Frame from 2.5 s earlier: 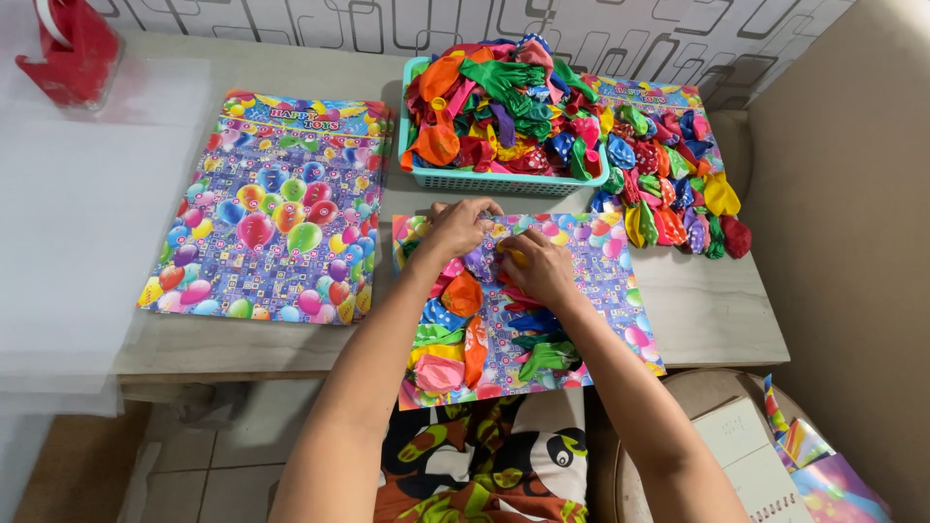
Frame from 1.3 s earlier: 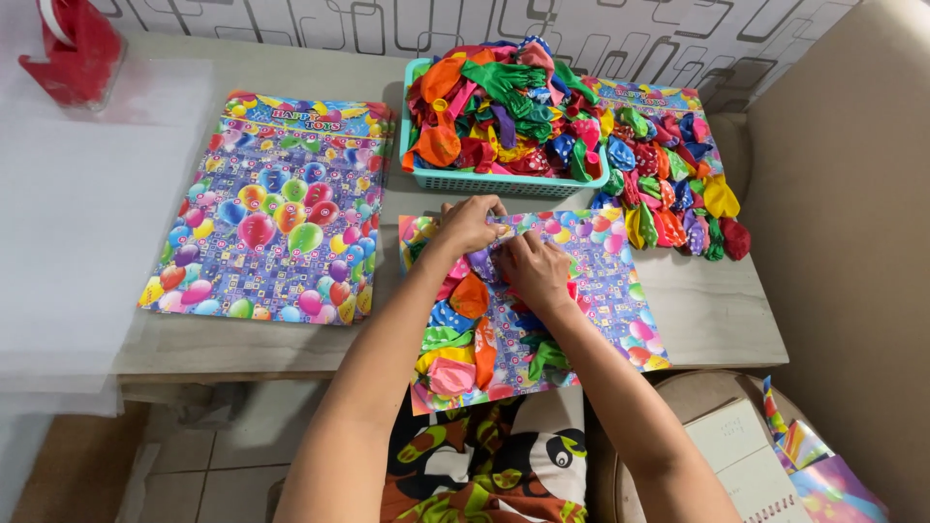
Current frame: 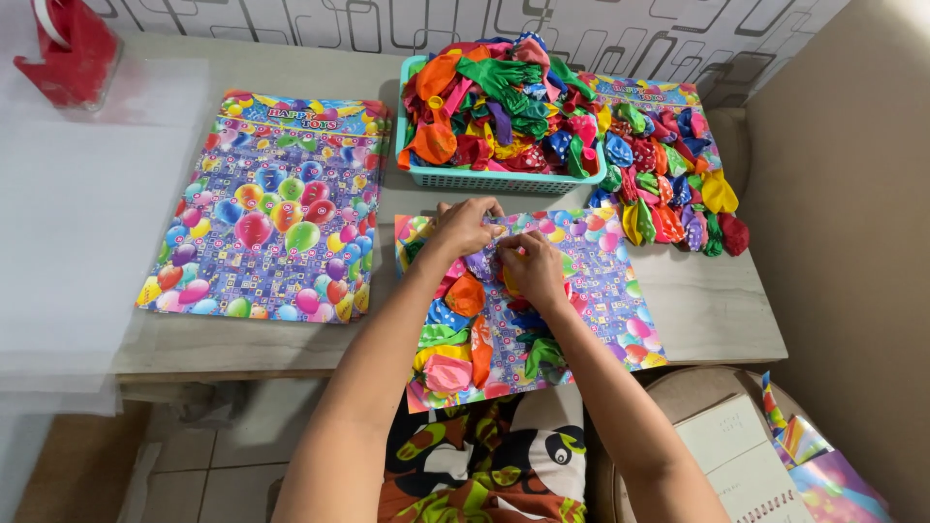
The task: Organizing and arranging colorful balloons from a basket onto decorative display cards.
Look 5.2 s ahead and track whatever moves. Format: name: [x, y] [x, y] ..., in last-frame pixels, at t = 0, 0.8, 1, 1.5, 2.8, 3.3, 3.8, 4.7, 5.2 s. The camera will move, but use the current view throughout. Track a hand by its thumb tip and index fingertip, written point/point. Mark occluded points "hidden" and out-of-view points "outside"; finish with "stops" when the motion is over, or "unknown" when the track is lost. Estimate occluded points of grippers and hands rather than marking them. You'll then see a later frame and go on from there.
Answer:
balloon display card, partly filled: [527, 302] [507, 305] stops
yellow balloon: [513, 270] [534, 245] stops
left hand: [498, 230]/[498, 224] [494, 229]/[497, 221] [495, 236]/[504, 216] [501, 259]/[501, 237] [474, 245]/[484, 227] [468, 240]/[480, 226] [465, 233]/[476, 221] [479, 204]/[495, 174] [474, 198]/[492, 165]
right hand: [504, 250]/[503, 245] [553, 239]/[542, 219] [568, 248]/[551, 230] [529, 264]/[532, 240] [556, 251]/[555, 226] [596, 249]/[597, 221] [590, 247]/[585, 226] [566, 154]/[566, 143] [556, 164]/[555, 158]

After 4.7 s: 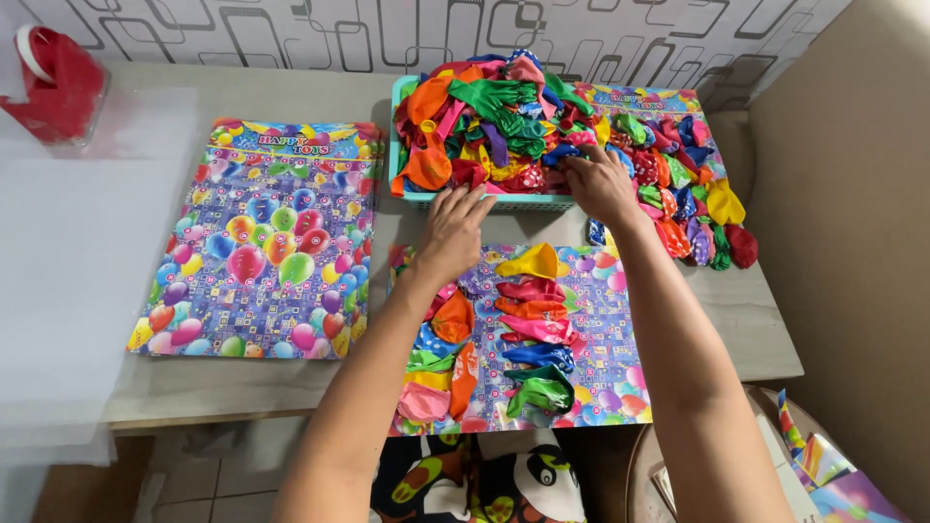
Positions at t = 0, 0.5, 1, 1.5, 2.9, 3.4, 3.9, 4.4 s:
salmon pink balloon: hidden hidden [564, 146] [546, 216] [525, 317] [503, 293] [505, 292] [504, 300]
left hand: [477, 229]/[493, 198] [472, 223]/[490, 188] [482, 217]/[496, 186] [543, 215]/[512, 155] [502, 241]/[509, 239] stops
right hand: [565, 173]/[565, 160] [556, 182]/[554, 176] [577, 127]/[577, 127] [566, 165]/[575, 160] [539, 268]/[531, 264] [514, 261]/[514, 258] [509, 258]/[511, 255] [506, 267]/[511, 251]

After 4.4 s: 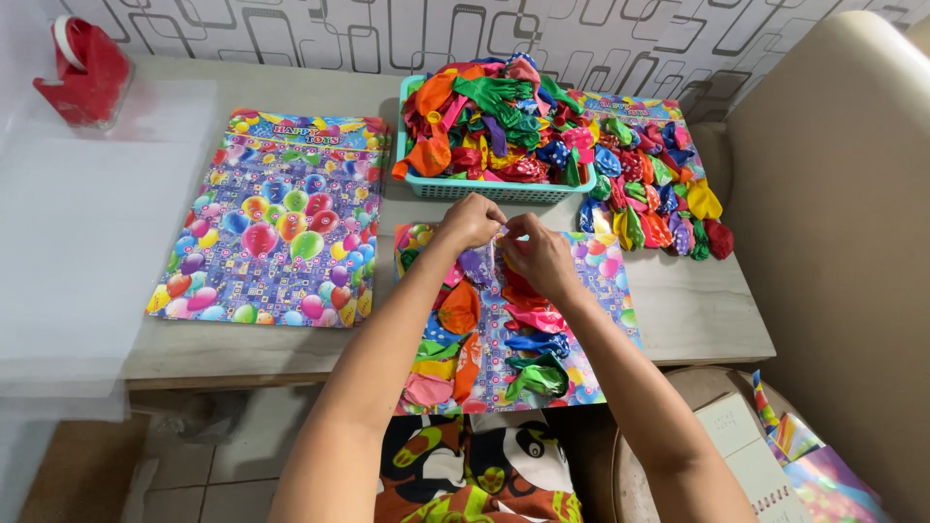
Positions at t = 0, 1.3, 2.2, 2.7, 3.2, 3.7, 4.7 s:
balloon display card, partly filled: [519, 317] [509, 317] [502, 317] [496, 303] [493, 301] [492, 303] [485, 302]
salmon pink balloon: [506, 235] [540, 259] stops
left hand: [498, 225]/[507, 225] [487, 223]/[494, 219] [542, 384]/[543, 329] [547, 361]/[540, 308] [460, 282]/[466, 264] [512, 313]/[511, 276] [412, 313]/[404, 276]
right hand: [502, 243]/[508, 229] [567, 241]/[564, 228] [600, 273]/[605, 272] [601, 256]/[612, 239] [581, 261]/[578, 250] [588, 261]/[591, 248] [511, 260]/[502, 221]

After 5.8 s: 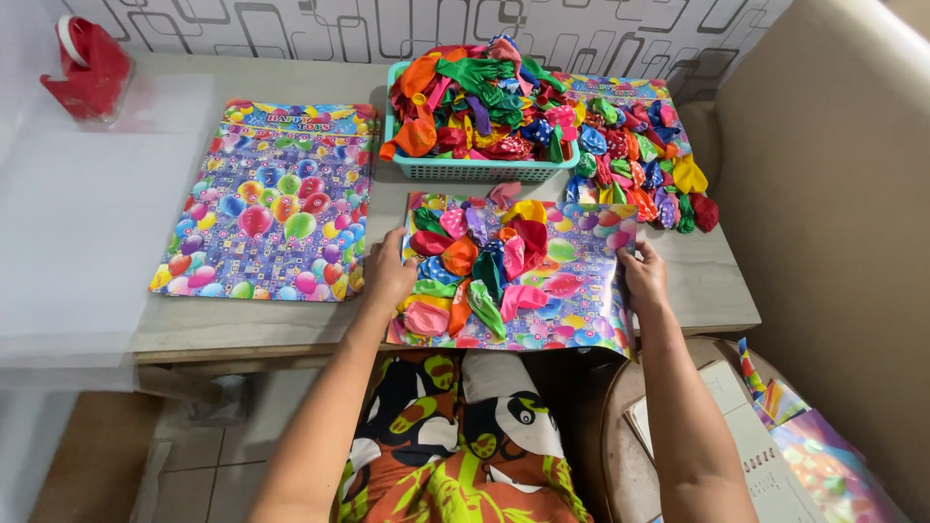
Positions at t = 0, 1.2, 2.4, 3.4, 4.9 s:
balloon display card, partly filled: [511, 272] [468, 258] [473, 253] [466, 250] [466, 250]
left hand: [411, 259]/[405, 230] [475, 197]/[476, 186] [474, 207]/[474, 186] [497, 229]/[489, 205] [469, 291]/[475, 275]
right hand: [620, 248]/[621, 244] [572, 230]/[580, 199] [571, 218]/[569, 204] [529, 224]/[536, 207] [543, 267]/[538, 248]

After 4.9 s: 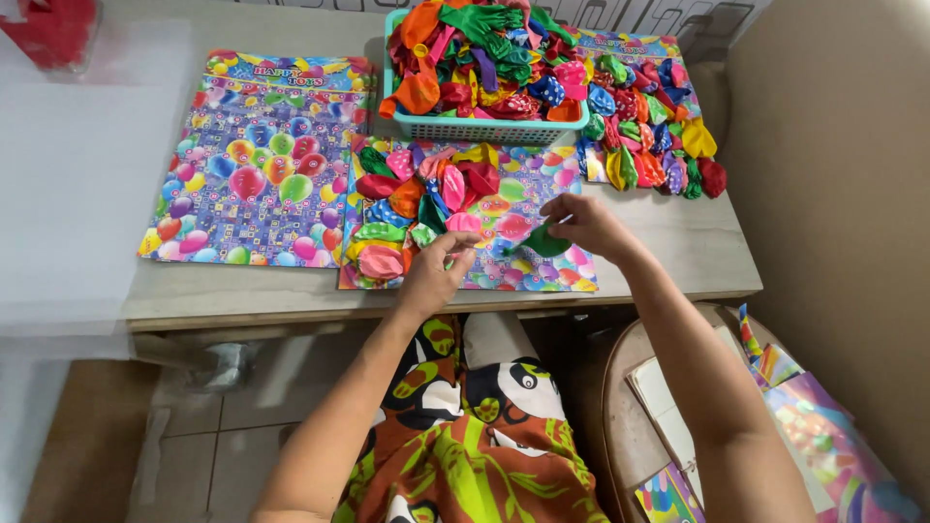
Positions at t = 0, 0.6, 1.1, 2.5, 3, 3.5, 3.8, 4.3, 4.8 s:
dark green balloon: [543, 240] [528, 265] [539, 265] [521, 267] [523, 264] [527, 260] [528, 259] [533, 257] [535, 250]
left hand: [476, 255]/[482, 239] [483, 283]/[496, 270] [499, 273]/[498, 277] [498, 273]/[496, 275] [496, 272]/[497, 272] [499, 269]/[497, 270] [498, 270]/[497, 274] stops
right hand: [551, 231]/[546, 211] [510, 269]/[510, 262] [523, 272]/[519, 262] [513, 269]/[516, 269] [516, 271]/[518, 268] [514, 272]/[512, 263] [519, 271]/[517, 263] [532, 264]/[527, 248] [521, 259]/[522, 239]

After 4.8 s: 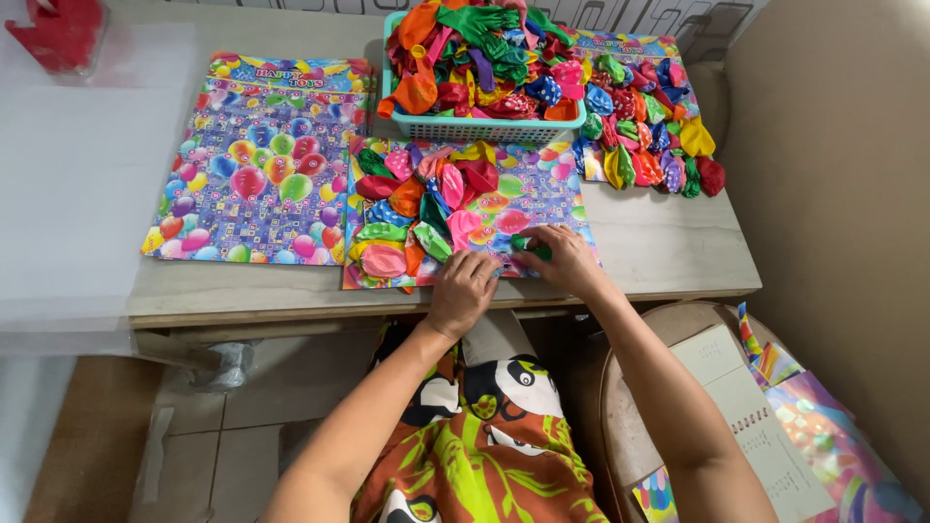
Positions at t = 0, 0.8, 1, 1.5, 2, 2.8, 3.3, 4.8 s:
dark green balloon: [532, 247] [515, 265] [517, 263] [520, 263] [529, 270] [540, 266] stops
red polka-dot balloon: [511, 106] [511, 106] [511, 106] [511, 106] [511, 106] [511, 106] [507, 99] [528, 237]
left hand: [495, 274]/[498, 266] [493, 274]/[493, 273] [495, 270]/[494, 271] [495, 269]/[494, 273] [502, 273]/[495, 269] [485, 202]/[490, 182] [480, 178]/[476, 155] [487, 274]/[494, 258]
right hand: [518, 256]/[519, 236] [516, 269]/[515, 268] [512, 270]/[512, 266] [513, 270]/[512, 265] [523, 283]/[516, 256] [532, 185]/[528, 169] [513, 104]/[513, 96] [518, 241]/[519, 235]

